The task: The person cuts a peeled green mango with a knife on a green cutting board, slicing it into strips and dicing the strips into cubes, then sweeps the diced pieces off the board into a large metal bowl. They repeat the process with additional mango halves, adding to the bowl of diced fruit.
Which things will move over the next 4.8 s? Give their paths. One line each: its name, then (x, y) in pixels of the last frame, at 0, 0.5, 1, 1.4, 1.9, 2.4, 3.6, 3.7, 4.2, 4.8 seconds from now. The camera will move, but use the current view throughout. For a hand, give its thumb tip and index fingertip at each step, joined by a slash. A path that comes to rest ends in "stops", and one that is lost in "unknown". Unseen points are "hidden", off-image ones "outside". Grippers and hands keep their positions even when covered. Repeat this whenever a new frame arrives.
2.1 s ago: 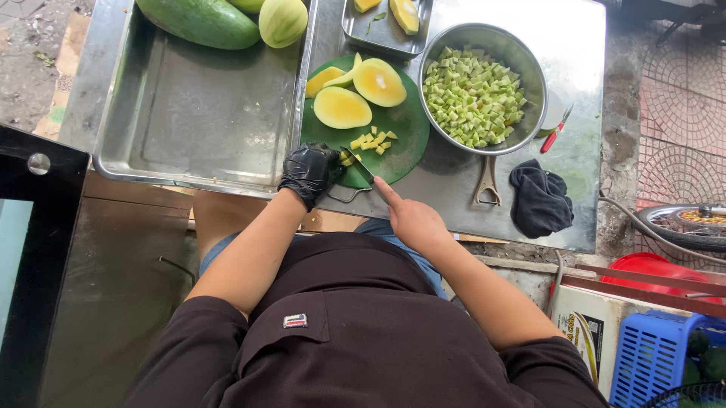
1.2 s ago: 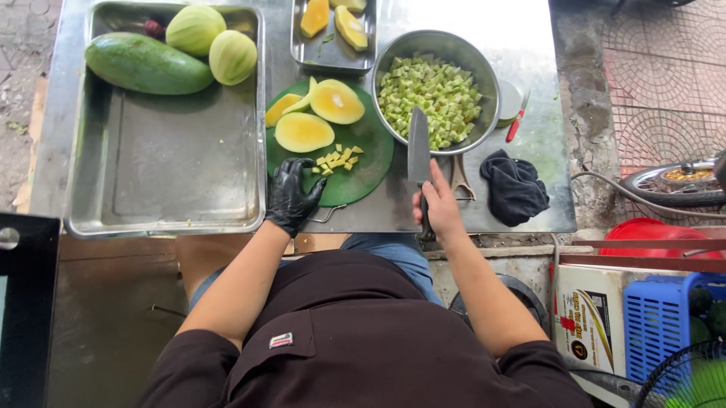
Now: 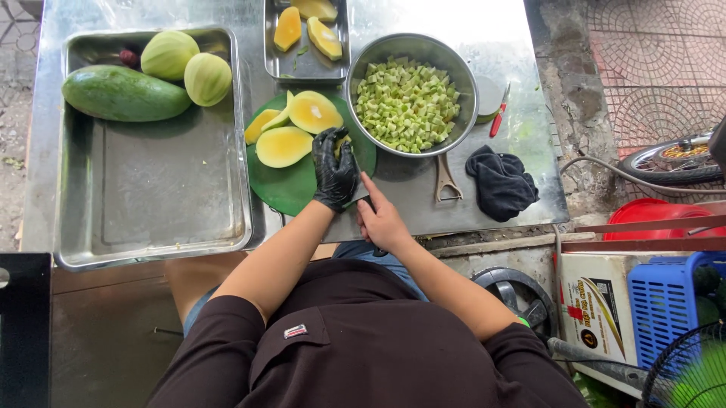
kitchen knife with black handle: (361, 190) (414, 179) (370, 188) (349, 197) (393, 160) (427, 144) (361, 189) (359, 188) (339, 187) (329, 184)
bunch of diced mango cubes: (341, 145) (386, 107) hidden hidden hidden hidden hidden hidden hidden hidden
yellow mango slice: (260, 125) (260, 125) (260, 125) (260, 125) (260, 125) (262, 118) (281, 167) (296, 174) (316, 183) (309, 183)
peeled mango half: (284, 146) (284, 146) (284, 146) (284, 146) (284, 146) (284, 146) (337, 158) (337, 156) (321, 162) (328, 144)
left hand: (346, 146)/(343, 131) (387, 72)/(393, 73) (333, 186)/(313, 152) (331, 177)/(323, 149) (310, 124)/(308, 98) (297, 158)/(269, 121) (285, 167)/(276, 161) (301, 171)/(296, 167) (312, 195)/(308, 179) (302, 198)/(308, 188)
right hand: (360, 204)/(362, 173) (418, 193)/(428, 168) (377, 203)/(378, 176) (356, 210)/(355, 184) (409, 174)/(403, 147) (432, 183)/(424, 154) (375, 213)/(364, 177) (371, 211)/(364, 173) (363, 213)/(345, 184) (357, 207)/(336, 181)

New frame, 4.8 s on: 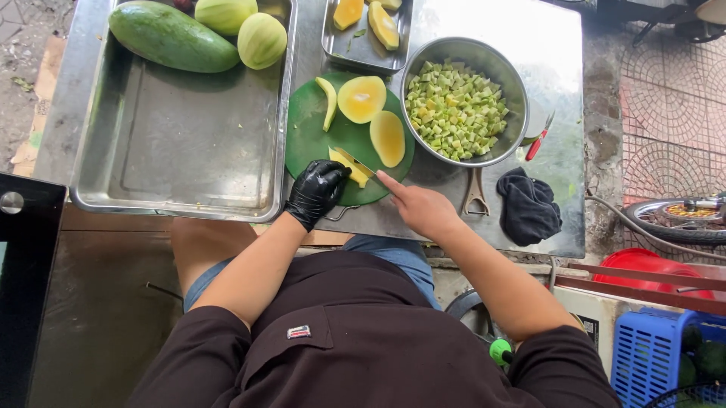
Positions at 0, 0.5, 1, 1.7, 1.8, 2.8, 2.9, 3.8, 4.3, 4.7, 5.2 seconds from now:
kitchen knife with black handle: (372, 173) (364, 175) (387, 190) (376, 183) (375, 182) (389, 200) (405, 213) (397, 196) (381, 193) (412, 185) (389, 180)
left hand: (339, 181)/(348, 173) (343, 179)/(349, 173) (342, 176)/(345, 169) (342, 175)/(342, 171) (343, 176)/(342, 171) (346, 175)/(343, 169) (347, 175)/(347, 157) (354, 174)/(353, 162) (346, 171)/(346, 159) (362, 170)/(361, 161) (334, 140)/(326, 121)
right hand: (394, 201)/(380, 171) (391, 200)/(374, 172) (412, 216)/(399, 186) (396, 204)/(381, 171) (395, 205)/(382, 172) (416, 231)/(403, 196) (426, 239)/(413, 203) (405, 219)/(403, 182) (388, 209)/(381, 178) (428, 211)/(419, 177) (410, 214)/(398, 180)

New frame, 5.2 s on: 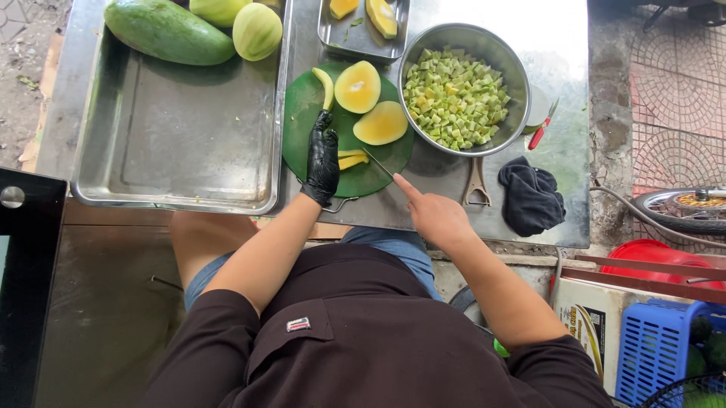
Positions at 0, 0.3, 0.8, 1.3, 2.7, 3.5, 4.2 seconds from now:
kitchen knife with black handle: (389, 173) (399, 171) (385, 173) (380, 164) (360, 169) (393, 185) (367, 189)
yellow mango slice: (352, 159) (349, 160) (350, 157) (351, 160) (351, 154) (361, 153) (349, 143)
left hand: (333, 134)/(326, 115) (346, 173)/(346, 146) (349, 168)/(346, 152) (348, 180)/(345, 158) (329, 168)/(328, 164) (370, 194)/(371, 159) (355, 150)/(339, 120)
right hand: (410, 207)/(398, 173) (418, 201)/(406, 168) (404, 210)/(394, 172) (396, 199)/(388, 161) (381, 201)/(369, 162) (413, 218)/(384, 193) (370, 198)/(369, 170)

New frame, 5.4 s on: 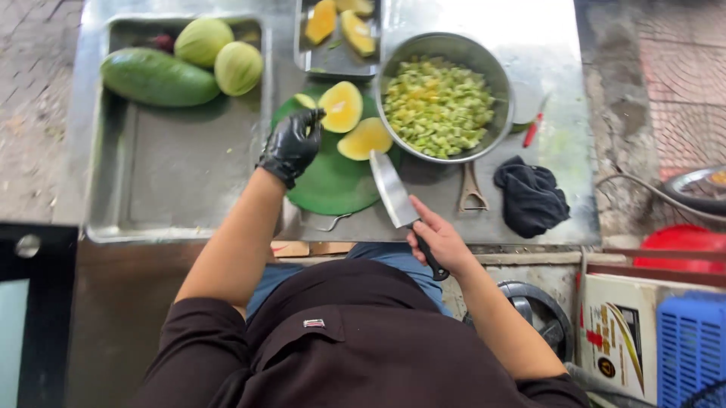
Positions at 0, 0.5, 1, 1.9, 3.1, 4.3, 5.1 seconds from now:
kitchen knife with black handle: (400, 210) (335, 200) (449, 157) (338, 192) (321, 215) (320, 202) (316, 182)
curved mango strip: (305, 101) (305, 101) (305, 104) (309, 175) (235, 191) stops
short pale mango piece: hidden hidden hidden hidden (273, 164) (310, 175) (318, 174)
left hand: (318, 126)/(321, 113) (301, 163)/(303, 140) (316, 128)/(301, 97) (307, 189)/(308, 181) (257, 133)/(266, 108) (295, 150)/(310, 142) (290, 156)/(316, 151)
right hand: (415, 226)/(412, 197) (350, 211)/(343, 185) (451, 190)/(445, 161) (364, 218)/(342, 189) (342, 232)/(325, 196) (318, 200)/(313, 168) (323, 191)/(312, 165)

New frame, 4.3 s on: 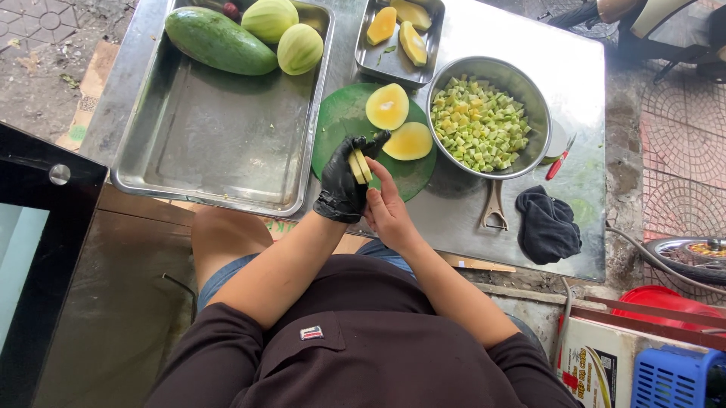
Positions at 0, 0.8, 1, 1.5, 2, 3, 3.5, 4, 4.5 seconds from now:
kitchen knife with black handle: (370, 193) (366, 173) (367, 181) (354, 173) (362, 179) (411, 215) (381, 179) (388, 190) (383, 186)
short pale mango piece: (360, 167) (361, 169) (354, 171) (356, 175) (362, 180) (361, 181) (362, 177) (361, 172) (359, 169)
left hand: (350, 140)/(367, 136) (337, 146)/(364, 146) (328, 149)/(352, 147) (325, 152)/(351, 152) (330, 155)/(356, 158) (358, 192)/(357, 170) (357, 186)/(354, 173) (356, 185)/(354, 170) (352, 181)/(353, 161)
right hand: (370, 190)/(368, 160) (373, 183)/(365, 157) (368, 187)/(365, 155) (365, 189)/(357, 168) (375, 189)/(363, 166) (414, 214)/(410, 195) (382, 176)/(376, 167) (404, 222)/(396, 188) (402, 211)/(389, 180)

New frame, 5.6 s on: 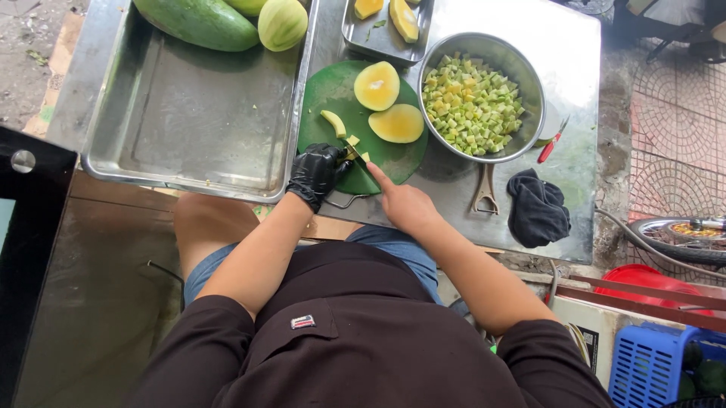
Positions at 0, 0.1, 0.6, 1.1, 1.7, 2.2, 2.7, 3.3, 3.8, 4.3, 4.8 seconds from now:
kitchen knife with black handle: (368, 167) (364, 164) (369, 170) (369, 166) (367, 182) (398, 184) (409, 212) (375, 183) (462, 152) (458, 167) (449, 174)
short pale mango piece: (352, 151) (349, 153) (348, 154) (349, 155) (347, 152) (346, 151) (359, 153) (360, 143) (458, 100) hidden hidden
left hand: (347, 163)/(341, 155) (348, 166)/(340, 155) (341, 168)/(333, 164) (342, 169)/(332, 161) (341, 163)/(332, 158) (337, 156)/(332, 145) (354, 175)/(348, 141) (354, 157)/(349, 124) (440, 116)/(450, 78) (382, 89)/(387, 69) (335, 120)/(332, 99)
right hand: (386, 198)/(372, 160) (388, 190)/(372, 156) (392, 203)/(376, 166) (389, 193)/(376, 158) (381, 194)/(371, 161) (408, 210)/(385, 182) (418, 224)/(417, 193) (382, 192)/(380, 167) (461, 168)/(469, 136) (458, 198)/(468, 159) (573, 218)/(521, 196)

